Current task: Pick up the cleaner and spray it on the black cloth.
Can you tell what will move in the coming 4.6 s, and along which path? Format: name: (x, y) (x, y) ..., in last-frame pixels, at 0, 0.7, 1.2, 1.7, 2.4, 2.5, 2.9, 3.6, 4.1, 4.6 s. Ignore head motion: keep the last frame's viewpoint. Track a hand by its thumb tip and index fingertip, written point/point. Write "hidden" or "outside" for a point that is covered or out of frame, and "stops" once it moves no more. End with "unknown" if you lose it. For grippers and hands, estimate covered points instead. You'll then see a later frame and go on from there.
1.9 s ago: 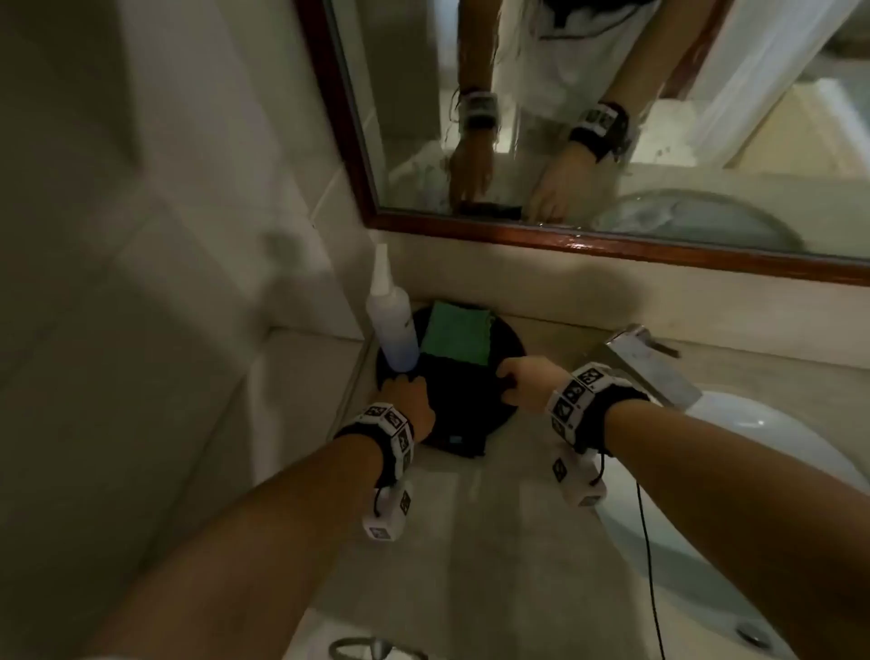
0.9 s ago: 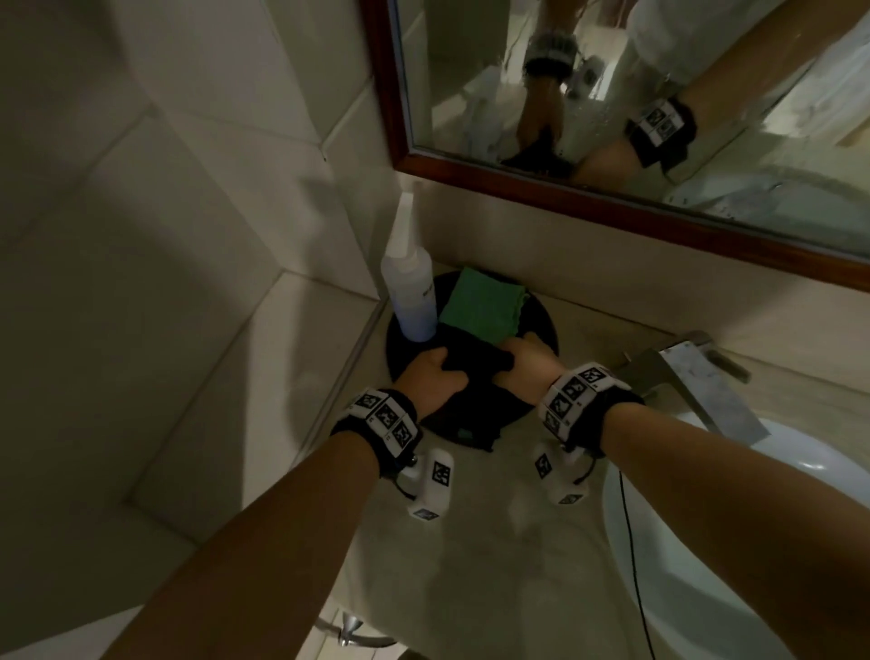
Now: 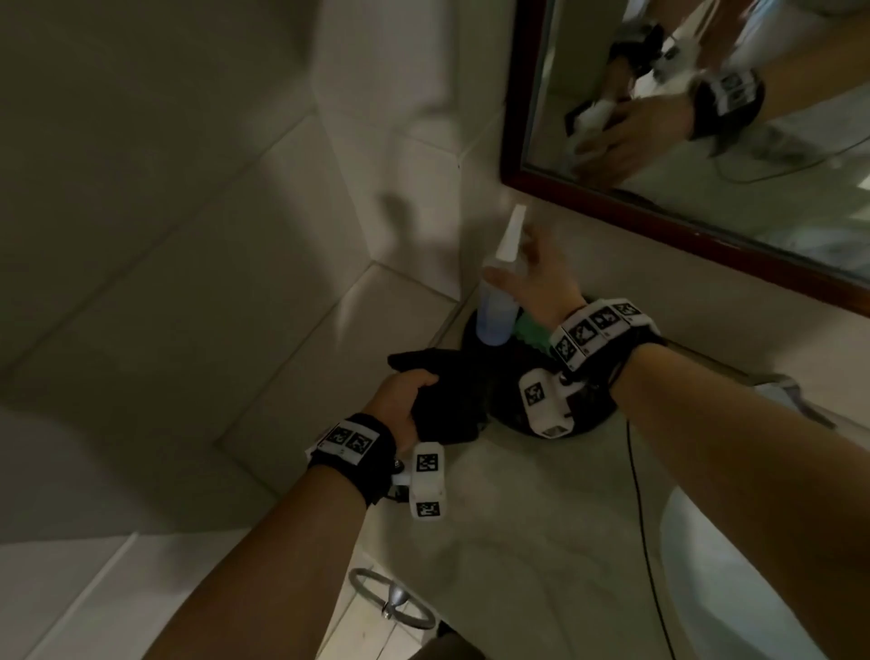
black cloth: (449, 391) (447, 346) (466, 347) (466, 344) (458, 333) (456, 330) (446, 319) (449, 318) (437, 329) (426, 335)
white spray bottle with blue cleaner: (502, 290) (540, 331) (534, 371) (542, 371) (546, 387) (537, 387) (517, 388) (562, 378) (528, 322) (500, 296)
left hand: (440, 381)/(455, 385) (453, 371)/(471, 356) (471, 388)/(499, 345) (462, 383)/(487, 331) (454, 370)/(466, 319) (453, 368)/(473, 325) (449, 353)/(467, 323) (441, 336)/(462, 303) (429, 343)/(447, 312) (418, 352)/(433, 325)
right hand: (483, 265)/(522, 230) (516, 274)/(512, 255) (492, 352)/(498, 350) (500, 346)/(510, 335) (512, 358)/(507, 356) (503, 360)/(494, 353) (478, 368)/(471, 364) (523, 355)/(516, 349) (525, 269)/(518, 261) (488, 250)/(496, 237)

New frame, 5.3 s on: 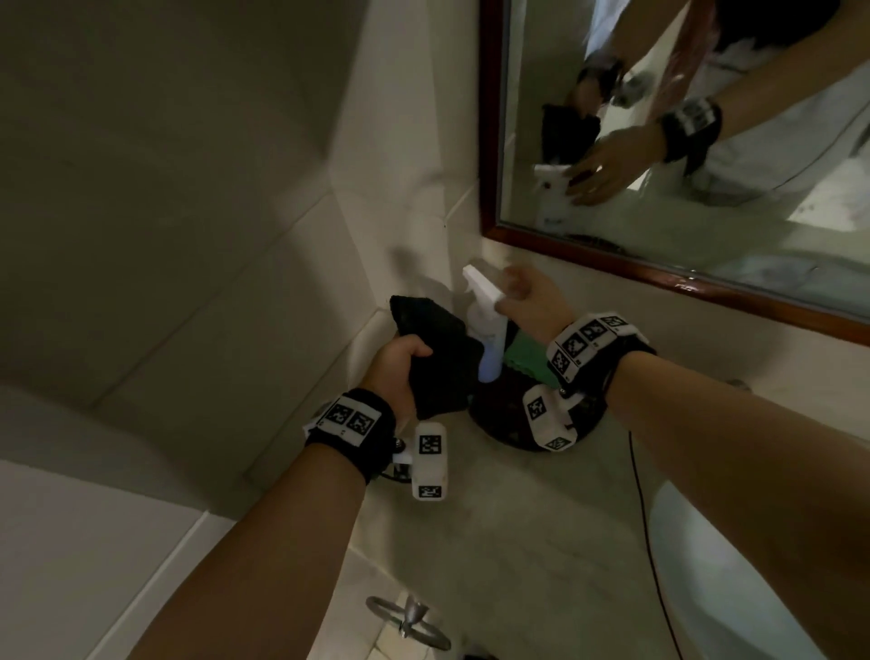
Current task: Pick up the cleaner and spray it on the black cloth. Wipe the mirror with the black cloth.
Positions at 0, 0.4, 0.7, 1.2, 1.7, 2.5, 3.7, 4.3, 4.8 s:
black cloth: (440, 354) (519, 323) (742, 333) outside hidden hidden hidden hidden hidden
left hand: (434, 354)/(444, 344) (515, 287)/(532, 302) (768, 293)/(765, 305) unknown
right hand: (493, 306)/(503, 276) (575, 246)/(585, 222) (831, 280)/(791, 291) unknown

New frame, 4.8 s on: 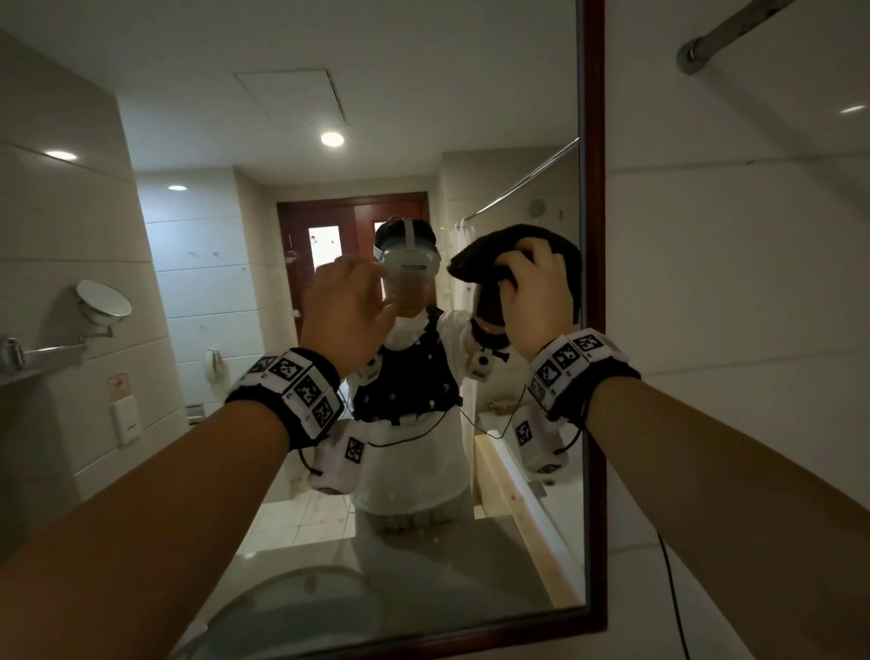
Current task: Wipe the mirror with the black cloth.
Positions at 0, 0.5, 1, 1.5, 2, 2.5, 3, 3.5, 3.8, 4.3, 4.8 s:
black cloth: (517, 269) (419, 309) (446, 344) (445, 352) (495, 295) (539, 270) (542, 267) (533, 259) (541, 258) (423, 267) (498, 262)
left hand: (401, 305)/(390, 276) (405, 266)/(425, 255) (438, 282)/(448, 278) (440, 293)/(442, 298) (468, 270)/(470, 263) (384, 291)/(365, 249) (348, 325)/(314, 269) (342, 327)/(315, 269) stops
right hand: (508, 279)/(499, 263) (439, 289)/(421, 266) (469, 303)/(464, 291) (470, 311)/(483, 302) (512, 273)/(507, 259) (513, 279)/(515, 239) (533, 268)/(536, 221) (504, 271)/(513, 231) (503, 268)/(525, 222) (392, 305)/(384, 252) (457, 272)/(473, 225)

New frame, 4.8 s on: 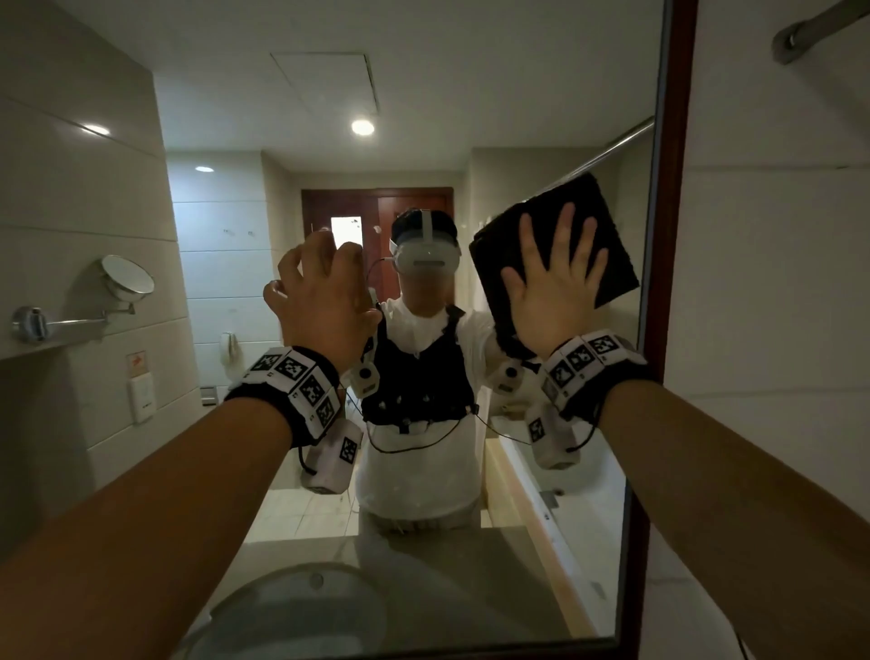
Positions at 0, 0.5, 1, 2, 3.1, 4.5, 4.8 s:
black cloth: (553, 260) (541, 265) (561, 256) (576, 309) (543, 276) (396, 283) (422, 259)
left hand: (374, 319)/(356, 259) (372, 319)/(354, 261) (371, 319)/(353, 259) (374, 322)/(355, 262) (375, 321)/(355, 260) (213, 307)/(189, 255) (209, 313)/(189, 256)
right hand: (507, 268)/(529, 218) (497, 280)/(511, 226) (548, 266)/(552, 219) (560, 293)/(582, 297) (531, 260)/(552, 234) (381, 267)/(391, 243) (406, 239)/(420, 221)

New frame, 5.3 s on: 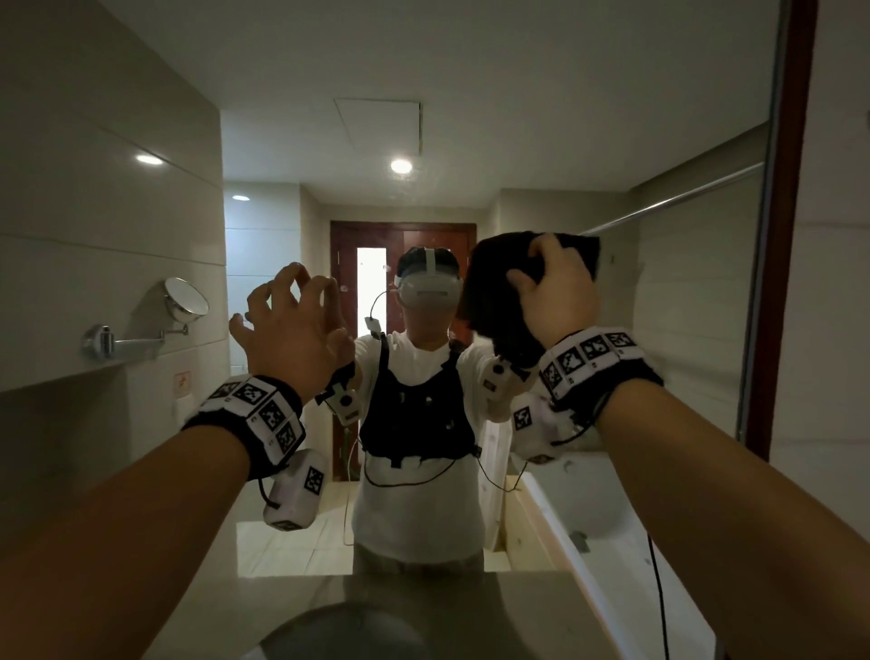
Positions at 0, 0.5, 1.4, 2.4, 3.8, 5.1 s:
black cloth: (525, 291) (488, 288) (442, 271) (383, 300) (412, 274) (484, 350)
left hand: (342, 337)/(323, 286) (339, 336)/(325, 285) (313, 345)/(297, 284) (317, 343)/(296, 286) (311, 345)/(293, 286) (340, 375)/(336, 313)
right hand: (512, 271)/(526, 255) (474, 275)/(481, 258) (425, 254)/(439, 236) (371, 302)/(373, 284) (393, 273)/(405, 249) (463, 346)/(474, 332)

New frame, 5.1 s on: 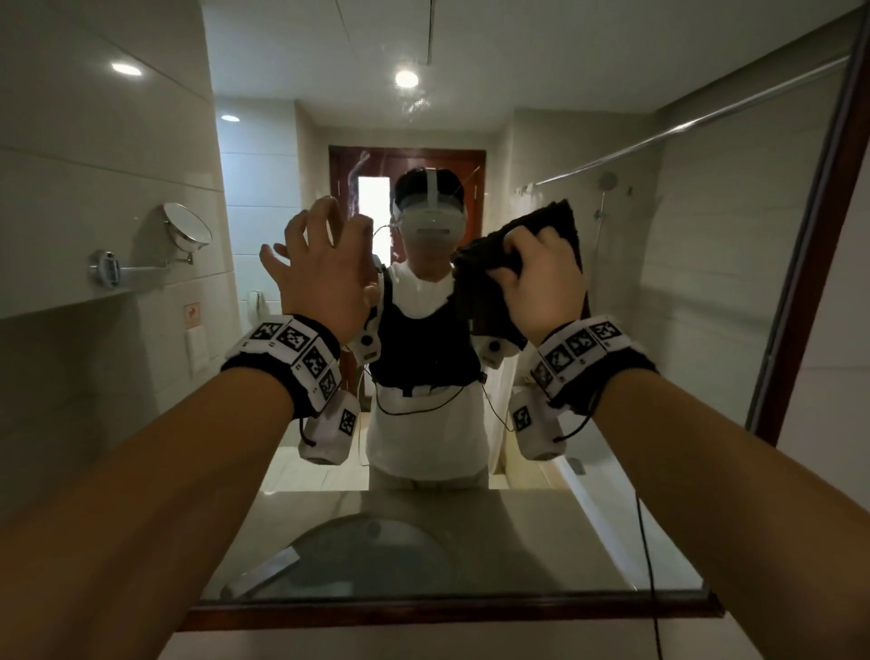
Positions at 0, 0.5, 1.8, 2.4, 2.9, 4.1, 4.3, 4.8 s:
black cloth: (517, 269) (539, 260) (470, 351) (623, 334) (583, 293) (718, 346) (684, 339) (685, 349)
left hand: (367, 295)/(362, 228) (360, 295)/(360, 224) (357, 298)/(361, 224) (422, 317)/(426, 261) (413, 326)/(424, 257) (458, 328)/(460, 259) stops
right hand: (496, 265)/(506, 251) (522, 260)/(533, 242) (461, 362)/(466, 348) (614, 328)/(627, 320) (565, 285)/(578, 276) (708, 336)/(726, 335) (673, 330)/(685, 323) (680, 342)/(687, 334)

